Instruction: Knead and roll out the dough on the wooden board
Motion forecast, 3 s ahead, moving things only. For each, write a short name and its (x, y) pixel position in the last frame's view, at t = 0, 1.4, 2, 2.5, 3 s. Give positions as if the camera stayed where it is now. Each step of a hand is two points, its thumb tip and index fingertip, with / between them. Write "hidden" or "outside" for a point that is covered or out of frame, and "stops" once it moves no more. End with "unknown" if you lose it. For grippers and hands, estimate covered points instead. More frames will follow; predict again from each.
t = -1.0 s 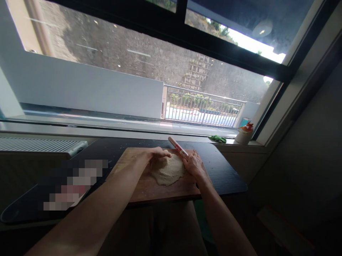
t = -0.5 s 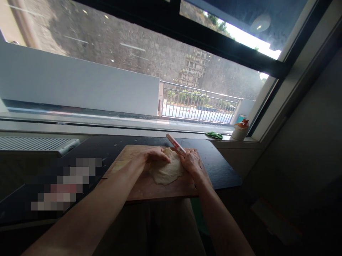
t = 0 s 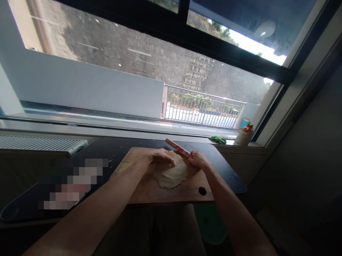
wooden rolling pin: (180, 149) (170, 148) stops

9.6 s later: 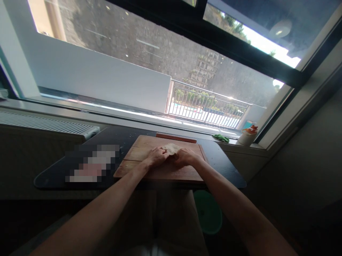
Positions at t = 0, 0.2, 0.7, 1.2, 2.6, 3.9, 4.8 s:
left hand: (170, 151)/(169, 151) (168, 156)/(169, 158) (167, 156)/(169, 156) (168, 157)/(169, 157) (168, 156)/(167, 158) (173, 147)/(176, 147) (167, 140)/(167, 141)
right hand: (175, 162)/(177, 158) (176, 161)/(176, 155) (177, 154)/(177, 152) (178, 163)/(180, 158) (181, 158)/(180, 152) (182, 148)/(180, 148) (179, 141)/(175, 139)

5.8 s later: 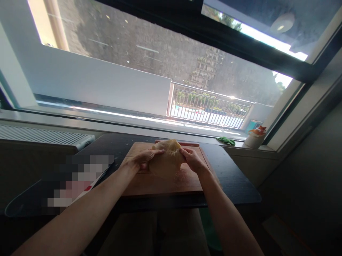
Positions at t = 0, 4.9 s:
pale dough: (166, 159) (165, 167)
right hand: (180, 149)/(176, 152) (175, 163)/(168, 159)

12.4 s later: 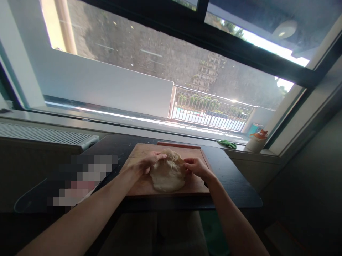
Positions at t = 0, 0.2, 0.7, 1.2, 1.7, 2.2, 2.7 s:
wooden rolling pin: (179, 145) (179, 145) (179, 145) (175, 145) (174, 145) (178, 144) (185, 161)
right hand: (183, 164)/(179, 164) (185, 159)/(181, 160) (184, 152)/(184, 156) (184, 147)/(182, 146) (185, 149)/(182, 149) (190, 150)/(189, 148) (189, 170)/(188, 168)

